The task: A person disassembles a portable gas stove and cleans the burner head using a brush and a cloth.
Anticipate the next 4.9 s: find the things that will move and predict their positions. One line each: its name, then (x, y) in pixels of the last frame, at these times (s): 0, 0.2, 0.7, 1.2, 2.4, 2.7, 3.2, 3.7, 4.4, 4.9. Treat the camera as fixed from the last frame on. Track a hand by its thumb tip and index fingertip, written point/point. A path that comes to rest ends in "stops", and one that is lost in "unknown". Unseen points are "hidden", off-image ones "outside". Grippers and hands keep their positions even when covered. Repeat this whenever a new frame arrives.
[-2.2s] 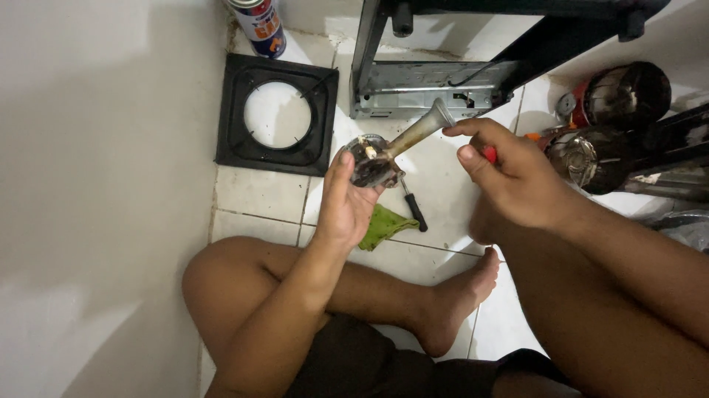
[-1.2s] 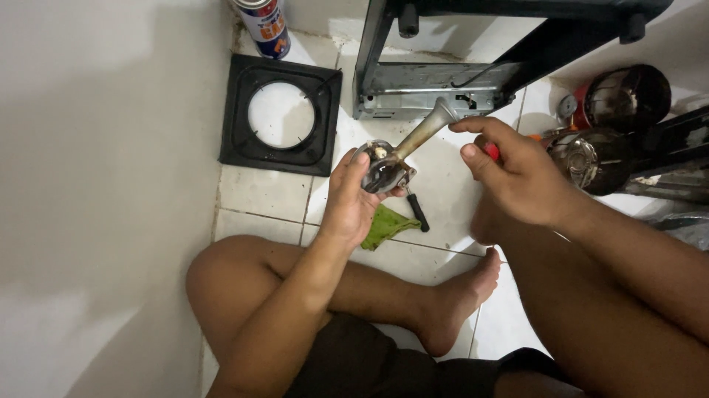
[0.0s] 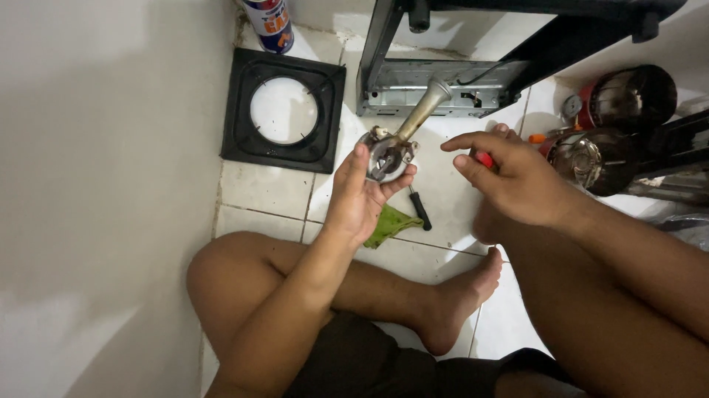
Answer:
metal burner head with tube: (391, 151) (385, 151) (383, 149) (368, 142) (406, 175) (402, 172) (399, 174) (398, 168) (405, 168) (408, 168)
yellow paintbrush with red tip: (484, 160) (487, 155) (456, 174) (462, 166) (519, 155) (512, 163) (502, 158) (506, 152) (500, 151) (514, 147)
left hand: (359, 141)/(383, 149) (346, 141)/(383, 144) (359, 148)/(384, 137) (347, 148)/(377, 125) (410, 200)/(412, 152) (408, 197)/(407, 152) (401, 197)/(401, 152) (405, 187)/(399, 151) (408, 187)/(407, 156) (413, 187)/(412, 156)
right hand: (464, 164)/(448, 153) (467, 160)/(449, 151) (463, 186)/(453, 179) (483, 163)/(477, 117) (460, 163)/(452, 150) (450, 179)/(444, 167) (455, 169)/(444, 162) (457, 167)/(451, 162) (467, 159)/(452, 150) (468, 168)/(450, 158)

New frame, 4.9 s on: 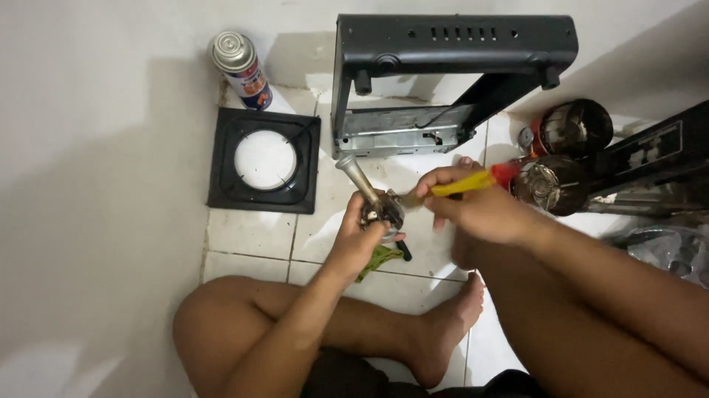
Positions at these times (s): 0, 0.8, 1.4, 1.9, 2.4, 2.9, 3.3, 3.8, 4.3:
metal burner head with tube: (380, 208) (373, 205) (376, 206) (375, 201) (384, 204) (389, 205) (394, 219) (383, 210) (378, 207)
yellow paintbrush with red tip: (462, 186) (454, 195) (448, 204) (479, 151) (497, 152) (475, 163) (472, 159) (432, 193) (422, 202)
left hand: (386, 225)/(382, 197) (377, 219)/(373, 193) (382, 220)/(374, 191) (394, 220)/(377, 190) (397, 222)/(383, 191) (394, 227)/(389, 192) (417, 246)/(389, 193) (404, 226)/(372, 179) (400, 227)/(375, 180)
right hand: (427, 205)/(411, 199) (423, 219)/(412, 214) (420, 212)/(408, 205) (441, 170)/(434, 159) (447, 174)/(443, 156) (438, 177)/(437, 158) (440, 164)/(432, 153) (402, 209)/(393, 193) (393, 218)/(389, 207)

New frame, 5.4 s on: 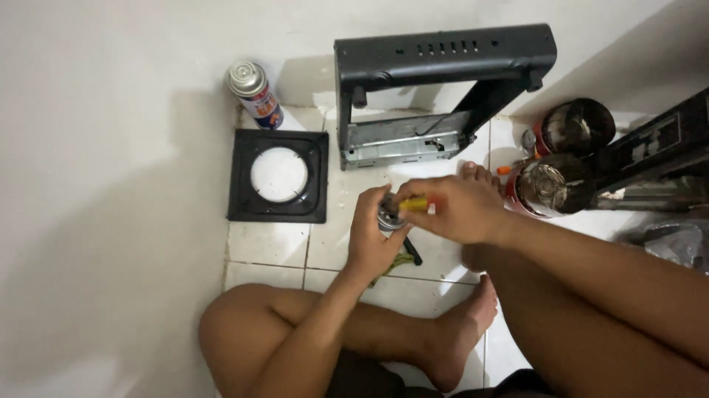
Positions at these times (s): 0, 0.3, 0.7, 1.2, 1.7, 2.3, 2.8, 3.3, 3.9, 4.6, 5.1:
metal burner head with tube: (390, 213) (388, 206) (371, 189) (366, 161) (366, 170) (363, 172) (363, 170) (363, 167) (361, 172) (358, 169) (360, 176)
yellow paintbrush with red tip: (414, 203) (424, 212) (410, 199) (419, 174) (405, 188) (422, 176) (419, 175) (410, 175) (405, 174) (409, 176) (420, 158)
left hand: (415, 224)/(391, 190) (407, 214)/(394, 200) (392, 196)/(373, 188) (394, 180)/(354, 138) (387, 184)/(355, 146) (386, 187)/(355, 151) (387, 186)/(357, 149) (384, 188)/(355, 149) (389, 185)/(353, 147) (383, 183)/(350, 146) (384, 192)/(348, 151)
right hand: (412, 215)/(405, 201) (414, 217)/(410, 205) (406, 210)/(405, 198) (411, 183)/(403, 182) (399, 197)/(397, 196) (410, 179)/(399, 190) (411, 169)/(399, 182) (411, 167)/(393, 177) (403, 180)/(387, 178) (407, 180)/(391, 189) (417, 170)/(403, 172)

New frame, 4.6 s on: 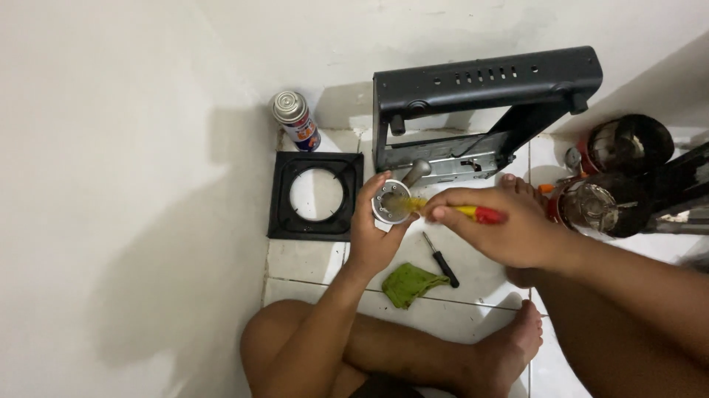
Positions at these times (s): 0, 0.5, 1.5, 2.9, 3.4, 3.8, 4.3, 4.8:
metal burner head with tube: (392, 199) (394, 206) (404, 215) (401, 217) (394, 213) (403, 215) (395, 209) (394, 204)
yellow paintbrush with red tip: (445, 209) (458, 193) (451, 236) (449, 212) (449, 217) (450, 211) (447, 216) (455, 197)
left hand: (417, 212)/(385, 177) (419, 222)/(382, 182) (421, 232)/(406, 188) (420, 227)/(395, 189) (417, 224)/(392, 187) (428, 231)/(398, 191) (420, 222)/(384, 181) (417, 218)/(384, 177)
right hand: (443, 213)/(428, 222) (456, 205)/(441, 207) (448, 250)/(438, 247) (442, 230)/(427, 213) (441, 236)/(426, 216) (444, 230)/(430, 218) (443, 228)/(432, 218) (453, 212)/(447, 200)

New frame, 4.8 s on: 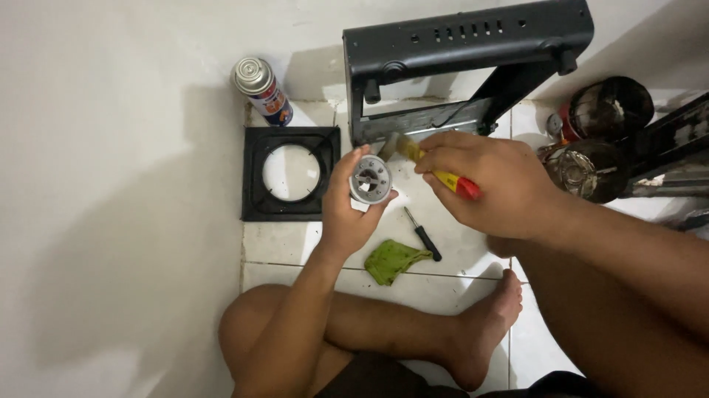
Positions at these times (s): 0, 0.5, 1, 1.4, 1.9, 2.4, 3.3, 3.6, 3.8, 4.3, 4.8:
metal burner head with tube: (371, 179) (353, 178) (292, 233) (277, 285) (301, 348) (302, 371) (338, 177) (375, 164) (376, 142) (364, 146) (347, 152)
yellow paintbrush with red tip: (434, 168) (451, 187) (487, 163) (585, 96) outside outside (465, 118) (457, 138) (460, 127) (435, 135) (414, 150)
left hand: (396, 192)/(360, 150) (381, 185)/(345, 176) (288, 231)/(275, 234) (291, 284)/(263, 276) (337, 356)/(278, 317) (365, 366)/(260, 358) (374, 204)/(319, 145) (402, 197)/(357, 116) (400, 176)/(362, 89) (371, 169)/(360, 114) (355, 178)/(341, 122)
right hand: (432, 185)/(425, 172) (457, 190)/(465, 185) (513, 171)/(496, 163) (592, 128)/(562, 101) outside/(702, 213) outside/(704, 234) (485, 100)/(454, 118) (476, 120)/(455, 131) (477, 125)/(454, 116) (436, 141)/(420, 136) (419, 160)/(407, 157)

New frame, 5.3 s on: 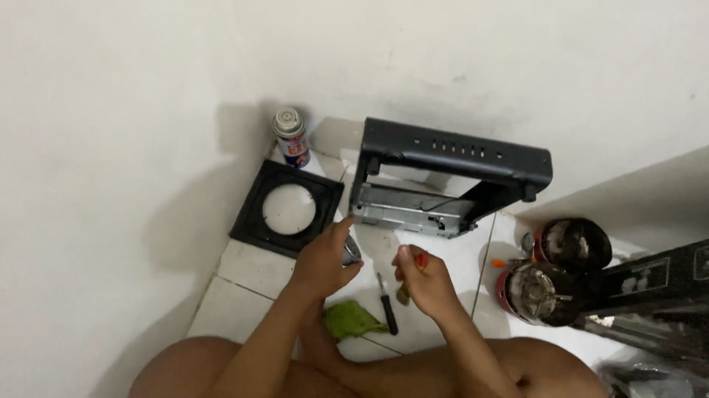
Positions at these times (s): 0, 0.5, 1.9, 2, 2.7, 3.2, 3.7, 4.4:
metal burner head with tube: (351, 251) (349, 250) (339, 261) (341, 257) (339, 248) (342, 248) (345, 248) (336, 239)
yellow paintbrush with red tip: (413, 274) (386, 258) (383, 262) (382, 262) (380, 258) (380, 260) (395, 257) (409, 255)
left hand: (356, 263)/(350, 217) (349, 265)/(349, 220) (335, 269)/(349, 233) (338, 272)/(348, 232) (337, 260)/(345, 230) (339, 260)/(346, 230) (344, 273)/(350, 217) (342, 259)/(332, 223)
right hand: (404, 247)/(393, 266) (390, 257)/(380, 252) (385, 262)/(380, 258) (380, 265)/(376, 257) (380, 263)/(375, 254) (379, 261)/(376, 253) (391, 262)/(388, 254) (405, 265)/(401, 256)

